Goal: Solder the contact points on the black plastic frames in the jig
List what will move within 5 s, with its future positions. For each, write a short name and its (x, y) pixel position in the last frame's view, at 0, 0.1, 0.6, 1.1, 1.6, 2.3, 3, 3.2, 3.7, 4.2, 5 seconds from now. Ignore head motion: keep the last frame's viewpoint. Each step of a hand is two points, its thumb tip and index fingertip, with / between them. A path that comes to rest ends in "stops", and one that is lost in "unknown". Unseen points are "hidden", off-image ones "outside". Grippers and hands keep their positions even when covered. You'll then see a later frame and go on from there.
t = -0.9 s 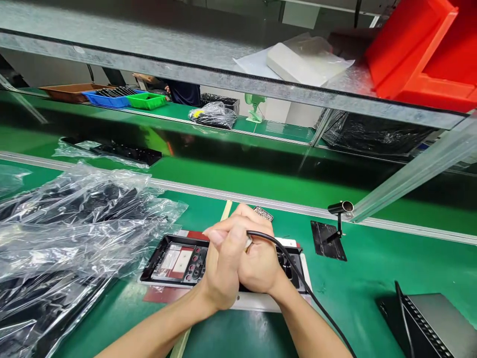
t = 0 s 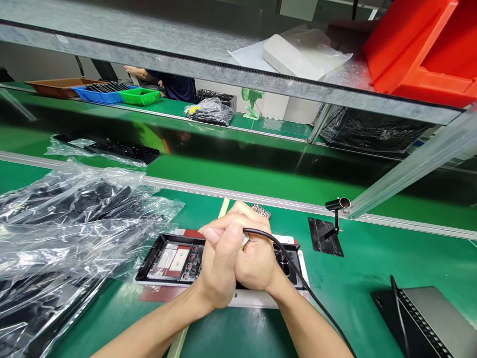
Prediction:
corded soldering iron with yellow handle: (243, 247) (243, 247) (243, 247) (242, 248) (243, 247) (244, 246) (239, 249) (234, 254) (221, 256) (217, 256) (215, 257)
left hand: (237, 223)/(264, 234) (238, 224)/(263, 236) (236, 223)/(260, 237) (238, 223)/(267, 235) (239, 223)/(268, 235) (238, 224)/(270, 234) (216, 245)/(260, 249) (208, 221)/(213, 243) (215, 251)/(215, 260) (220, 259)/(219, 266) (220, 258)/(220, 267)
right hand: (209, 232)/(196, 234) (207, 233)/(198, 235) (208, 234)/(202, 224) (208, 233)/(200, 226) (207, 234)/(202, 223) (205, 236)/(201, 223) (218, 233)/(204, 206) (224, 229)/(205, 221) (237, 213)/(236, 244) (233, 212)/(244, 247) (227, 214)/(241, 250)

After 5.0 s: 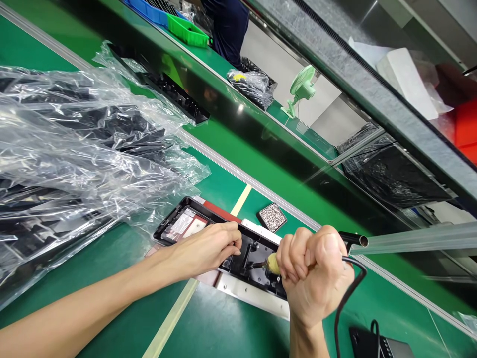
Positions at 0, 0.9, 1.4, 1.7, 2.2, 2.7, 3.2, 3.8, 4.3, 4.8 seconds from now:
right hand: (318, 226)/(314, 267) (318, 223)/(310, 262) (315, 224)/(310, 264) (315, 225)/(306, 263) (316, 222)/(307, 261) (314, 222)/(306, 261) (314, 222)/(305, 261) (310, 225)/(304, 263) (313, 245)/(310, 271) (320, 241)/(311, 268)

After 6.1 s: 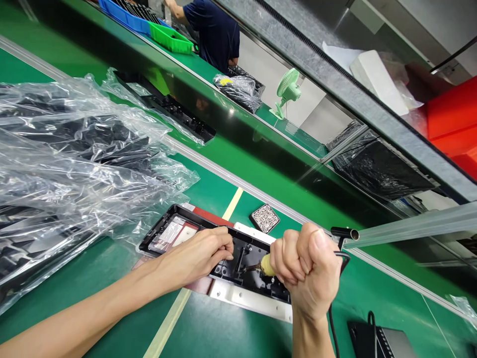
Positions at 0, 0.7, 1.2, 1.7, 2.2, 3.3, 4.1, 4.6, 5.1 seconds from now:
corded soldering iron with yellow handle: (277, 264) (274, 263) (272, 263) (271, 264) (270, 266) (296, 245) (285, 243) (289, 234) (310, 235)
left hand: (231, 249)/(225, 259) (230, 250)/(226, 259) (231, 249)/(225, 260) (231, 249)/(226, 260) (230, 249)/(226, 260) (229, 249)/(225, 260) (231, 249)/(227, 259) (302, 203)/(290, 224) (340, 206)/(325, 238)
right hand: (313, 227)/(310, 269) (304, 228)/(301, 268) (301, 230)/(299, 270) (298, 231)/(299, 272) (291, 258)/(298, 274) (363, 216)/(330, 247) (324, 211)/(307, 242) (303, 204)/(279, 191) (294, 203)/(288, 175)

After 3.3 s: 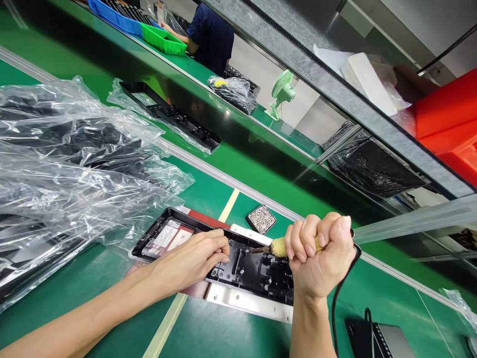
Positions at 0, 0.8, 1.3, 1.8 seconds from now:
corded soldering iron with yellow handle: (291, 246) (279, 243) (283, 235) (304, 235)
left hand: (226, 251)/(221, 263) (228, 252)/(223, 261) (296, 204)/(285, 225) (332, 206)/(319, 237)
right hand: (354, 215)/(324, 246) (317, 211)/(302, 242) (297, 204)/(273, 192) (288, 204)/(282, 176)

